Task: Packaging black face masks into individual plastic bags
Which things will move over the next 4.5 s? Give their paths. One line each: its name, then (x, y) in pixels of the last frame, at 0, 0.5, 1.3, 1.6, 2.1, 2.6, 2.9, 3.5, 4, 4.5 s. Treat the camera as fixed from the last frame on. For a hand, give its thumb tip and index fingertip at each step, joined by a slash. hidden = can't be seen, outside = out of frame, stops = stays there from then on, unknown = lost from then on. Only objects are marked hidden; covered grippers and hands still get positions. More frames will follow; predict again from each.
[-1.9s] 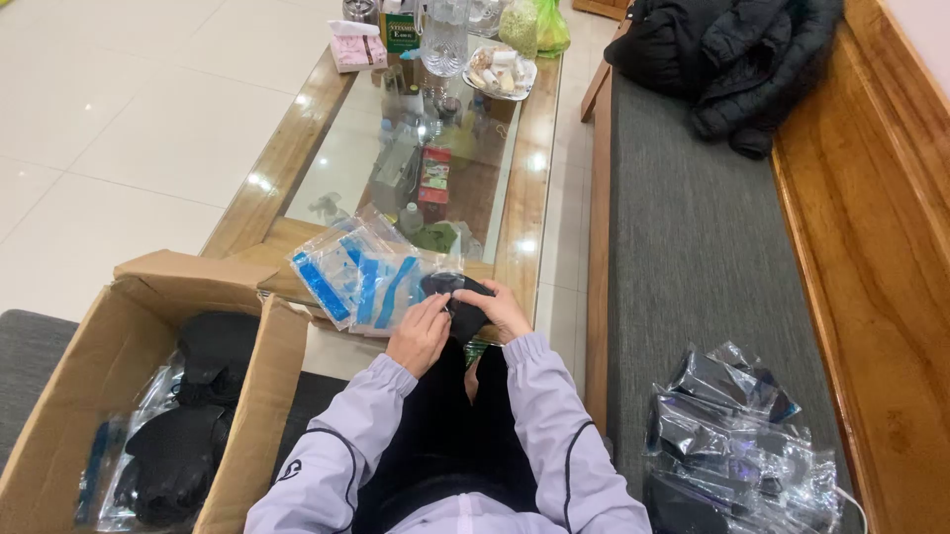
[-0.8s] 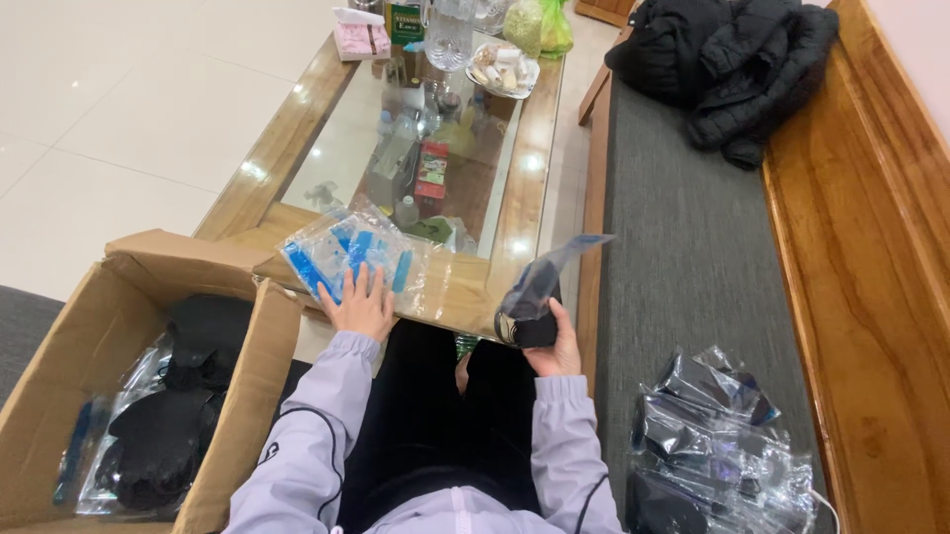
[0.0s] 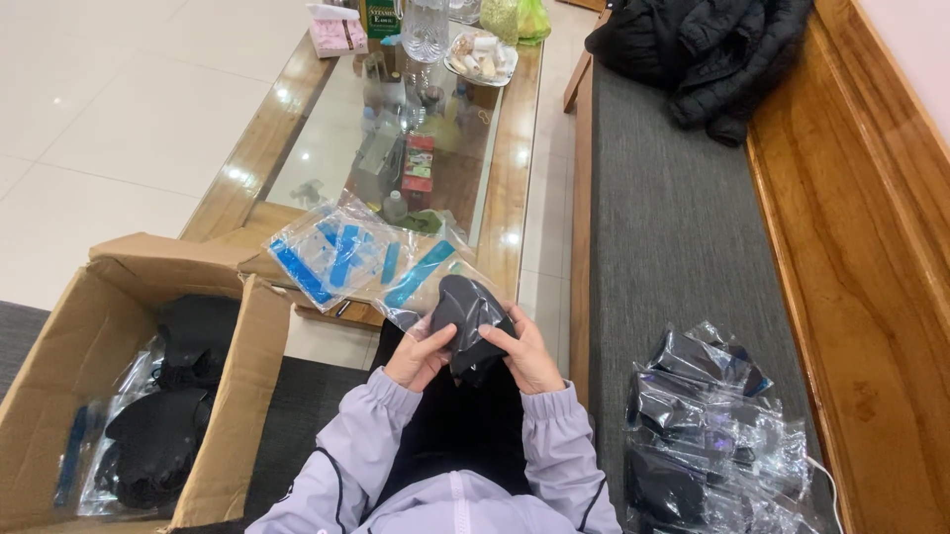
black masks in a clear plastic bag: (469, 319) (460, 316) (433, 326) (458, 302) (465, 288) (488, 298) (600, 365) (653, 488) (637, 487) (637, 487)
empty clear bag with blue stripes: (423, 279) (433, 305) (444, 301) (442, 290) (459, 278) (391, 275) (426, 294) (406, 275) (386, 258) (379, 255)
left hand: (457, 327)/(456, 303) (488, 370)/(486, 333) (425, 315)/(429, 303) (430, 321)/(404, 259) (454, 303)/(455, 268) (444, 323)/(424, 285) (435, 360)/(432, 333) (445, 312)/(442, 289) (425, 296)/(416, 260) (273, 355)/(235, 296)
right hand: (473, 332)/(485, 310) (471, 316)/(481, 301) (437, 347)/(482, 295) (456, 324)/(478, 281) (465, 308)/(490, 260) (489, 307)/(503, 290) (598, 368)/(620, 369) (644, 490)/(666, 499) (661, 499)/(729, 533) (501, 387)/(498, 376)

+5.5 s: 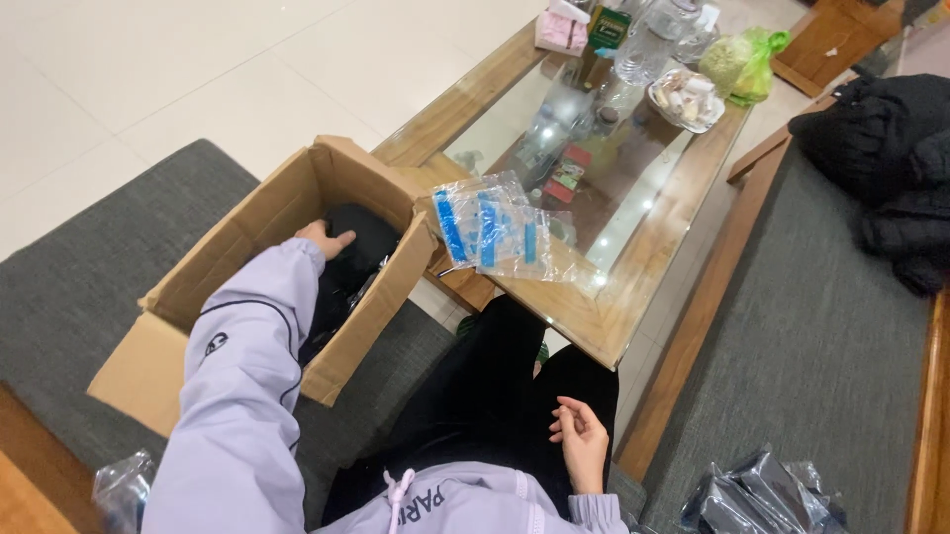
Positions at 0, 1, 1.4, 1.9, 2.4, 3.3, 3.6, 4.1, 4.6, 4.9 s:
stack of black face masks: (356, 245) (365, 240) (361, 235) (345, 133) (572, 297) (577, 305) (543, 318) (524, 316) (508, 317) (508, 318)
left hand: (357, 234)/(329, 226) (362, 239)/(335, 213) (361, 235)/(332, 203) (341, 140)/(314, 100) (571, 303)/(591, 280) (559, 323)/(571, 277) (559, 360)/(546, 347) (540, 331)/(530, 317) (534, 336)/(522, 317) (533, 338)/(521, 317)
right hand: (563, 408)/(557, 399) (562, 407)/(554, 399) (561, 405)/(554, 397) (556, 403)/(550, 393) (582, 312)/(609, 275) (582, 320)/(597, 310) (565, 334)/(598, 315) (552, 345)/(584, 325) (541, 345)/(544, 336) (576, 337)/(579, 331)

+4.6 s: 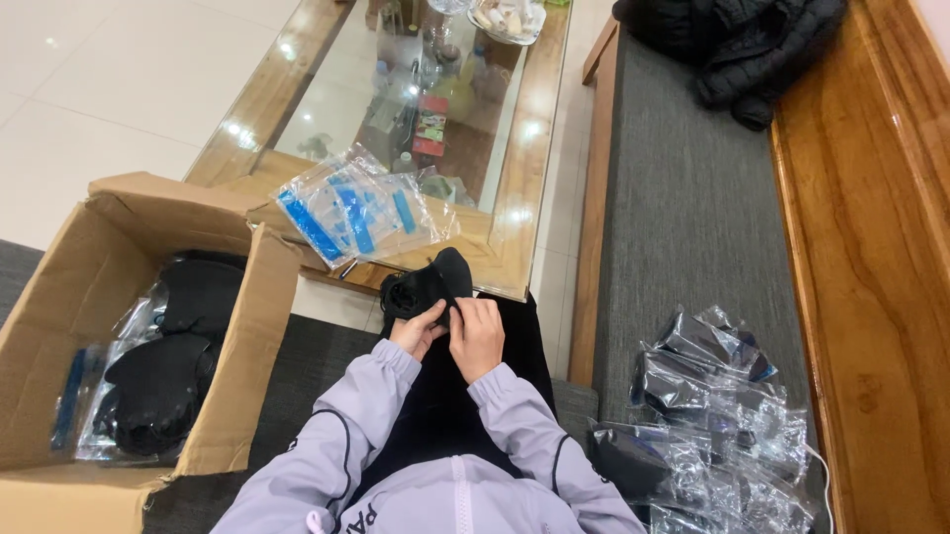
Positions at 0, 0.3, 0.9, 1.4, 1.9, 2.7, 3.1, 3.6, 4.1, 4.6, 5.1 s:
single black face mask: (453, 271) (465, 270) (507, 261) (505, 259) (505, 259) (505, 259) (505, 259) (505, 259) hidden hidden hidden
single black face mask: hidden hidden hidden hidden hidden hidden (451, 272) (445, 274) (502, 261) stops
right hand: (452, 308)/(452, 298) (482, 287)/(483, 279) (512, 282)/(527, 265) (503, 282)/(512, 268) (455, 307)/(473, 274) (458, 311)/(461, 306) (453, 313)/(454, 304) (469, 302)/(468, 294) (516, 276)/(520, 273) (515, 275)/(528, 265) (485, 296)/(477, 291)

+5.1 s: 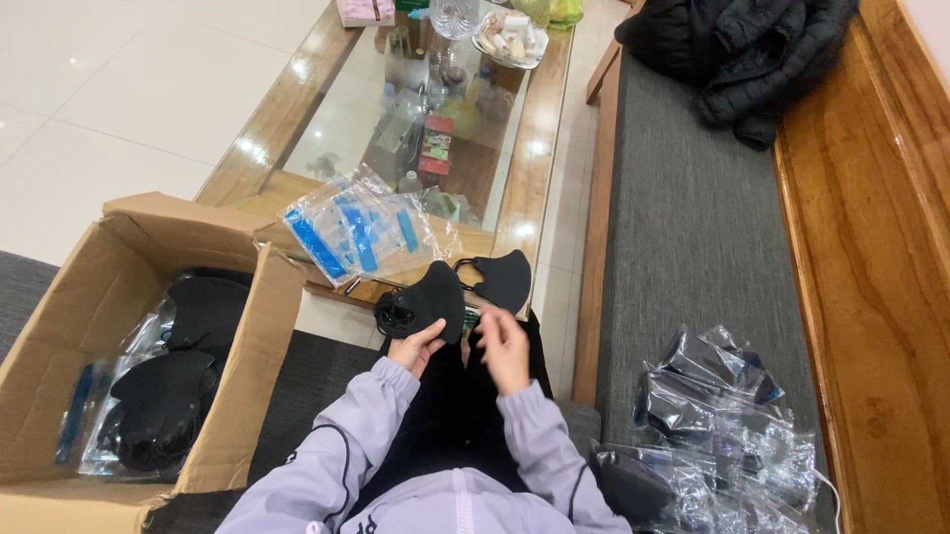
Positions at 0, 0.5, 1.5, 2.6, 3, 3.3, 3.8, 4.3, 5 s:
single black face mask: hidden hidden (450, 295) (451, 299) (504, 279) (506, 277) (515, 282) stops
left hand: (447, 321)/(431, 303) (452, 326)/(432, 308) (452, 326)/(434, 306) (449, 325)/(430, 305) (440, 324)/(431, 310) (446, 330)/(433, 311) (456, 340)/(438, 313) stops
right hand: (488, 316)/(479, 310) (459, 338)/(469, 308) (454, 332)/(451, 322) (478, 313)/(476, 306) (518, 295)/(520, 294) (520, 296)/(532, 288) (489, 331)/(489, 319) (476, 340)/(493, 305) (473, 334)/(475, 325)

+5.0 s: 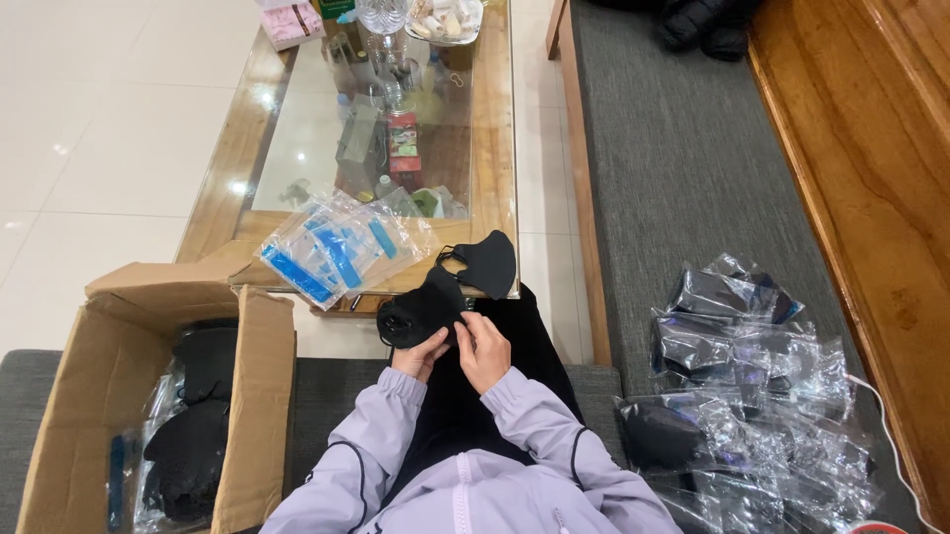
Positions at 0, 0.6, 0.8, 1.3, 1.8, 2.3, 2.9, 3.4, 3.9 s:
single black face mask: (442, 292) (490, 262) (489, 263) (483, 264) (475, 262) stops
right hand: (457, 323)/(457, 315) (505, 276)/(509, 269) (506, 279)/(517, 268) (502, 280)/(510, 263) (485, 285)/(492, 265) (448, 325)/(461, 285) (453, 319)/(452, 299) (449, 322)/(448, 311) (465, 290)/(457, 288)

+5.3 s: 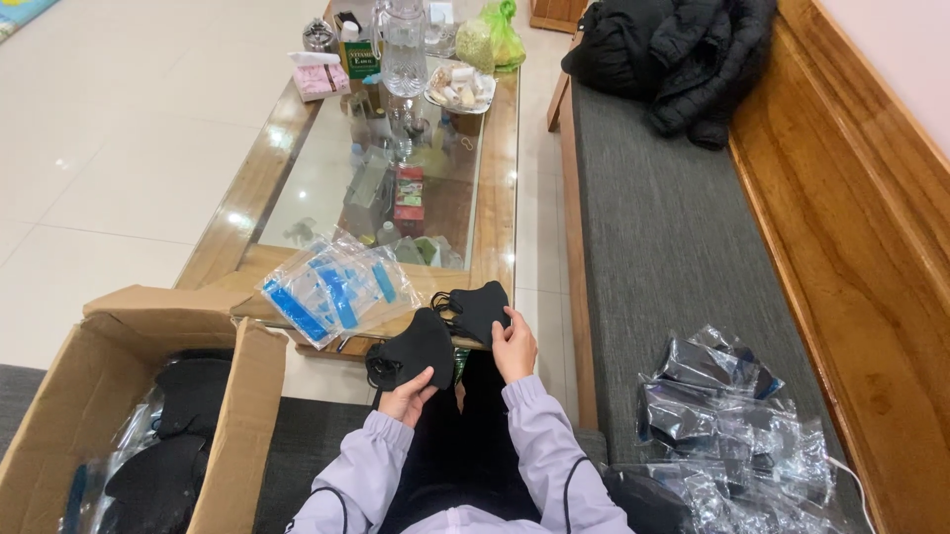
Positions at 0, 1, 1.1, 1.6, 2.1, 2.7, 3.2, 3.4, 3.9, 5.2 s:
single black face mask: hidden hidden hidden (431, 333) (426, 333) (479, 307) stops
right hand: (496, 323)/(504, 309) (442, 361)/(453, 325) (442, 361)/(451, 326) (436, 367)/(437, 359) (453, 355)/(444, 352) (491, 321)/(496, 316) (496, 326)/(512, 312) (494, 325)/(507, 308) (491, 331)/(499, 315) (440, 368)/(439, 358)

